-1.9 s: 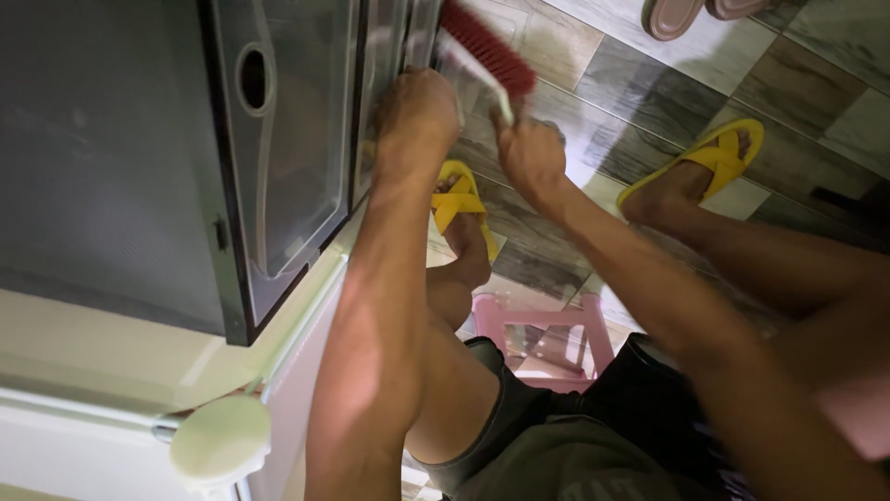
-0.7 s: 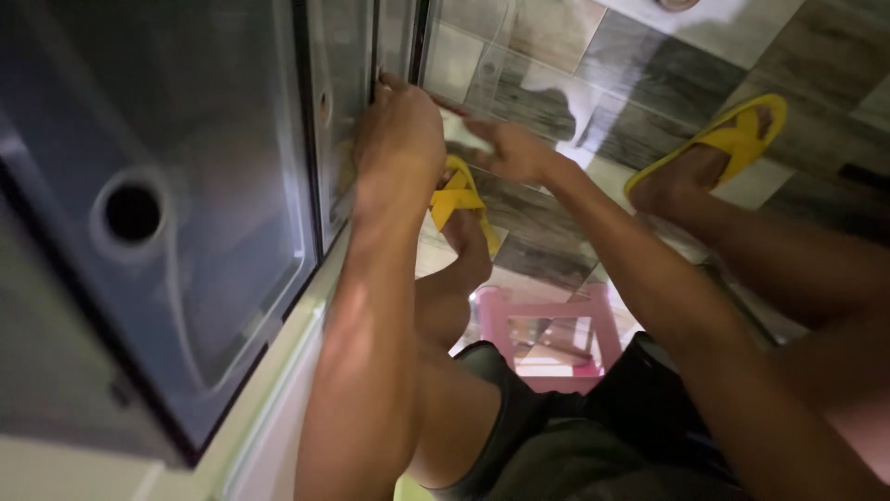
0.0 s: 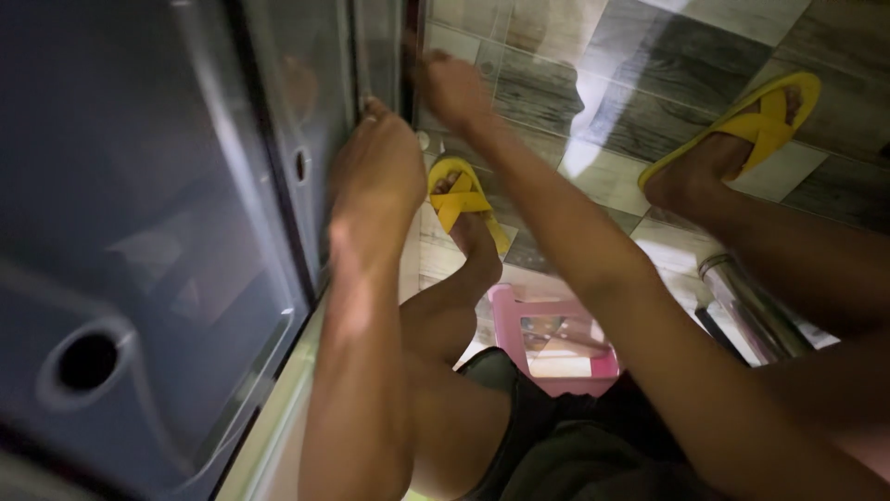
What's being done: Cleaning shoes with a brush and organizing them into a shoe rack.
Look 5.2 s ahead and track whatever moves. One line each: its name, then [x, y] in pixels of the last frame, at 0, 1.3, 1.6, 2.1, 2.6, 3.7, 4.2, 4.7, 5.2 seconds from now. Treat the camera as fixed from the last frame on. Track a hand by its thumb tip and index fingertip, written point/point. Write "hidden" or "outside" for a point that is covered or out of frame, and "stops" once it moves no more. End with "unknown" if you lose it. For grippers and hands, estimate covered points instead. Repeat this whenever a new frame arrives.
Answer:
red-bristled hand brush with white handle: [414, 56] [476, 134] [514, 121] [436, 68] [513, 119] [630, 58] [587, 28] outside outside
left hand: [389, 153]/[359, 96] [408, 159]/[369, 85] [405, 137]/[367, 89] [402, 141]/[364, 84] [397, 153]/[357, 92] [402, 148]/[374, 103] [422, 144]/[414, 103] [558, 52]/outside [548, 53]/outside
right hand: [425, 78]/[419, 58] [504, 164]/[515, 150] [530, 185]/[547, 140] [458, 98]/[460, 58] [560, 119]/[576, 91] [635, 114]/[660, 78] [567, 123]/[573, 117] outside outside

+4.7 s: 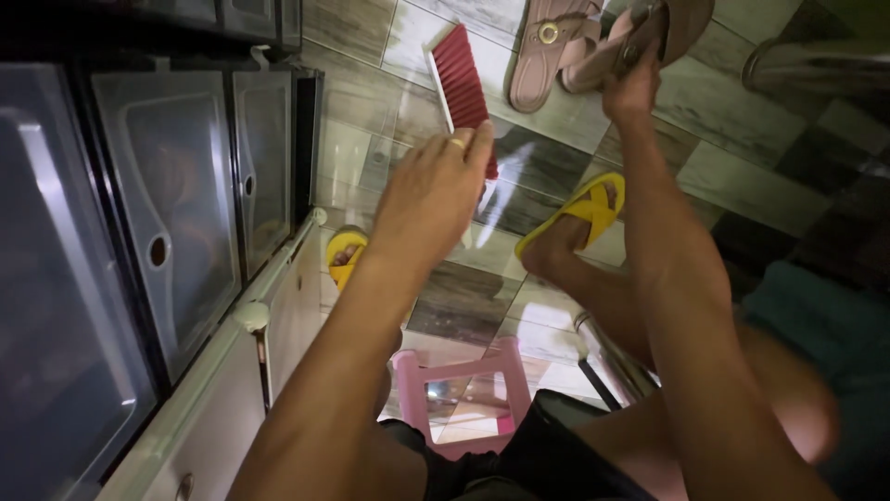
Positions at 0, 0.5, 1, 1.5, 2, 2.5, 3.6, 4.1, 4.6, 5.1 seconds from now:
red-bristled hand brush with white handle: [463, 104] [463, 104] [463, 104] [463, 104] [463, 104] [463, 104] [503, 110] [501, 128] [478, 191] [555, 261]
pair of tan sandals with gold buckles: [595, 35] [608, 29] [611, 22] [607, 19] [546, 56] [558, 236] [382, 181] [315, 246] [329, 254] outside
left hand: [468, 170]/[481, 122] [462, 167]/[479, 110] [458, 161]/[464, 118] [442, 154]/[445, 101] [456, 149]/[455, 96] [439, 225]/[444, 215] [388, 147]/[403, 167] [398, 152]/[377, 143] [422, 158]/[416, 143] [492, 204]/[502, 179]
right hand: [607, 77]/[663, 33] [583, 82]/[632, 71] [612, 29]/[633, 6] [614, 33]/[697, 4] [578, 51]/[590, 50] [542, 118]/[555, 106] [490, 156]/[509, 133] [487, 120]/[500, 134] [482, 212]/[496, 227] [566, 290]/[591, 280]

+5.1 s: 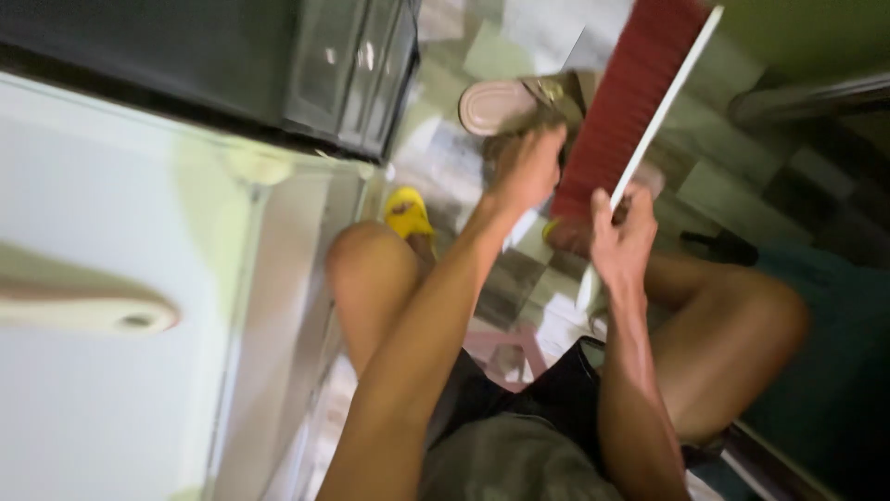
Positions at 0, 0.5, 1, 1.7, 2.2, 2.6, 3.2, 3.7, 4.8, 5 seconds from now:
red-bristled hand brush with white handle: [633, 125] [629, 261] [578, 248] [658, 280] [603, 255] [589, 257] [637, 184] [660, 280] [614, 296] [620, 270]
pair of tan sandals with gold buckles: [553, 125] [494, 194] [497, 194] [510, 201] [486, 187] [481, 190] [501, 235] [517, 245] [488, 198] [493, 205]
left hand: [548, 152]/[559, 136] [486, 212]/[501, 197] [488, 228]/[506, 213] [489, 230]/[510, 210] [478, 218]/[504, 217] [477, 222]/[498, 218] [504, 253]/[520, 241] [502, 254]/[528, 228] [498, 226]/[503, 206] [500, 236]/[512, 213]
right hand: [603, 196]/[619, 192] [581, 273]/[608, 267] [566, 268]/[594, 238] [582, 248]/[582, 238] [594, 265]/[602, 260] [602, 262]/[629, 228] [627, 220]/[671, 167] [629, 284]/[657, 283] [575, 293]/[595, 297] [571, 281]/[590, 270]

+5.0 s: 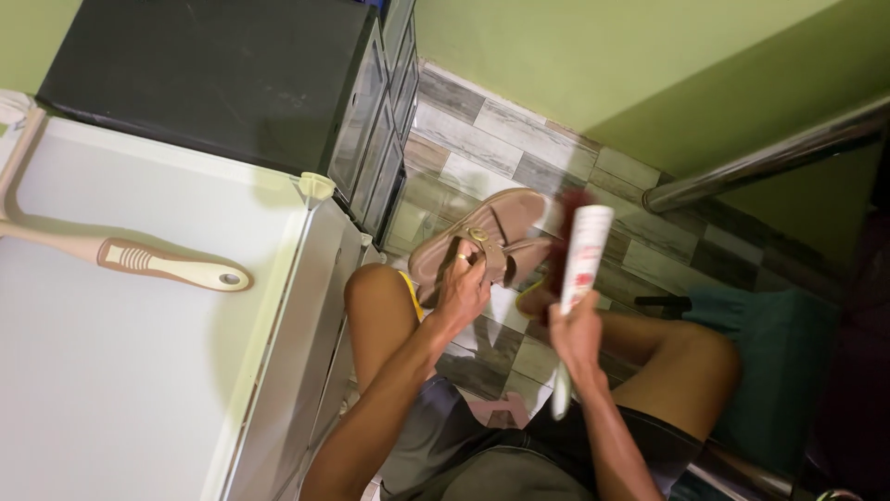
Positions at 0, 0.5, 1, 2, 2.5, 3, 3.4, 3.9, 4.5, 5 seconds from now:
red-bristled hand brush with white handle: [576, 273] [582, 258] [531, 269] [604, 280] [537, 283] [569, 261] [581, 275] [571, 273] [582, 266] [566, 265]
left hand: [488, 272]/[496, 252] [475, 275]/[498, 257] [478, 278]/[491, 263] [470, 261]/[476, 257] [478, 270]/[496, 260] [480, 273]/[493, 268] [483, 275]/[497, 269] [479, 273]/[493, 264] [484, 276]/[502, 269] [475, 267]/[490, 262]
right hand: [550, 313]/[564, 303] [566, 290]/[584, 287] [530, 317]/[545, 298] [576, 297]/[593, 304] [543, 305]/[560, 289] [552, 296]/[568, 287] [564, 298]/[579, 288] [565, 308]/[579, 301] [560, 300]/[575, 288] [556, 300]/[574, 295]

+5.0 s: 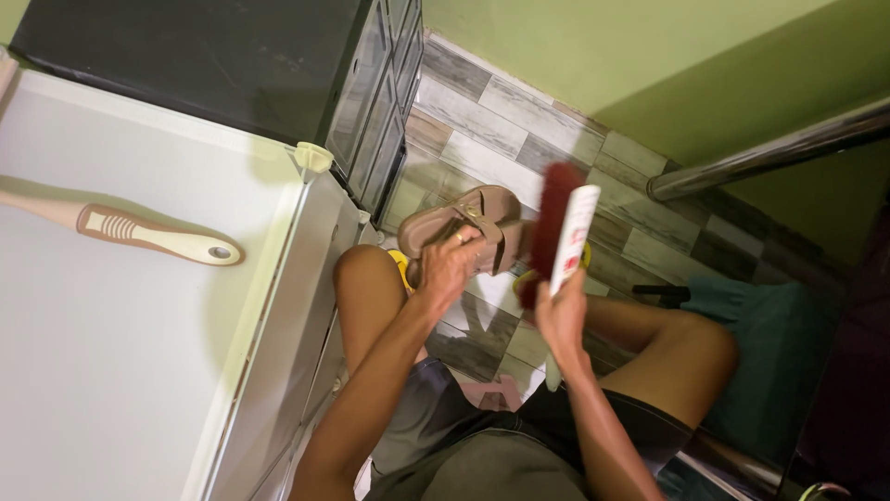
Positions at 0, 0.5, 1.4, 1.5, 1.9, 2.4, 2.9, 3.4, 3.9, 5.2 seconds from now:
red-bristled hand brush with white handle: [562, 248] [518, 256] [525, 236] [557, 203] [556, 197] [582, 224] [565, 258] [533, 253] [528, 244] [545, 248]
pair of tan sandals with gold buckles: [467, 234] [460, 241] [479, 273] [490, 268] [500, 275] [494, 263] [489, 255] [465, 240] [470, 242] [458, 243]
left hand: [470, 250]/[485, 244] [469, 249]/[487, 244] [482, 282]/[503, 275] [491, 285]/[505, 277] [489, 286]/[509, 278] [483, 280]/[505, 273] [476, 276]/[499, 258] [474, 255]/[493, 238] [473, 252]/[487, 239] [462, 253]/[483, 239]
right hand: [551, 283]/[569, 279] [532, 296]/[550, 266] [570, 254]/[577, 238] [575, 255]/[577, 236] [569, 235]/[573, 220] [585, 254]/[596, 230] [568, 289]/[583, 274] [542, 281]/[554, 268] [536, 289]/[550, 275] [549, 280]/[570, 274]

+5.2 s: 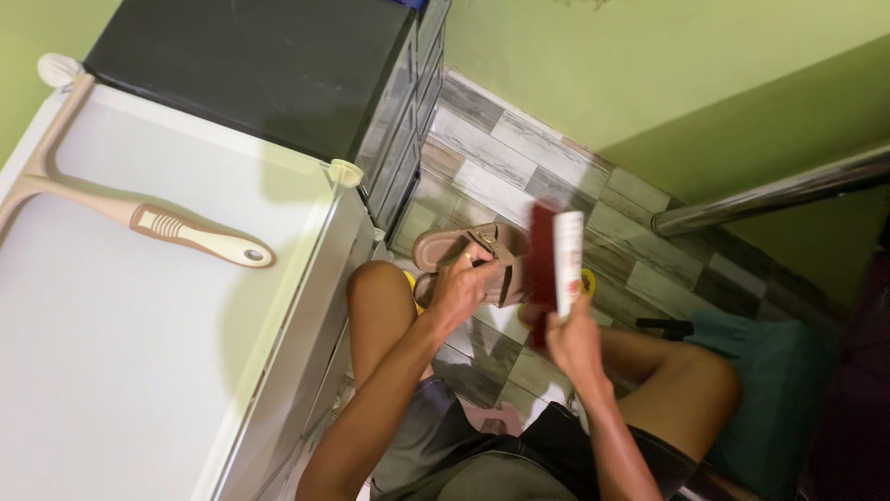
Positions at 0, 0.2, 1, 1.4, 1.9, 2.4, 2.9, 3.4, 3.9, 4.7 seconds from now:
red-bristled hand brush with white handle: [559, 276] [582, 275] [580, 258] [603, 249] [580, 268] [560, 278] [600, 261] [535, 265] [558, 228] [559, 272]
pair of tan sandals with gold buckles: [476, 264] [485, 262] [499, 288] [510, 290] [484, 267] [480, 257] [482, 262] [467, 268] [482, 289] [476, 261]
left hand: [478, 275]/[500, 263] [481, 273]/[498, 262] [503, 302]/[520, 281] [516, 295]/[523, 279] [484, 285]/[497, 259] [475, 277]/[491, 252] [477, 279]/[495, 256] [482, 282]/[488, 261] [497, 298]/[502, 293] [479, 273]/[492, 242]
right hand: [562, 308]/[583, 303] [579, 308]/[588, 296] [571, 265]/[562, 264] [592, 270]/[576, 265] [572, 301]/[581, 287] [560, 319]/[577, 301] [589, 282]/[615, 260] [547, 301]/[559, 257] [586, 257]/[569, 215] [550, 306]/[577, 297]

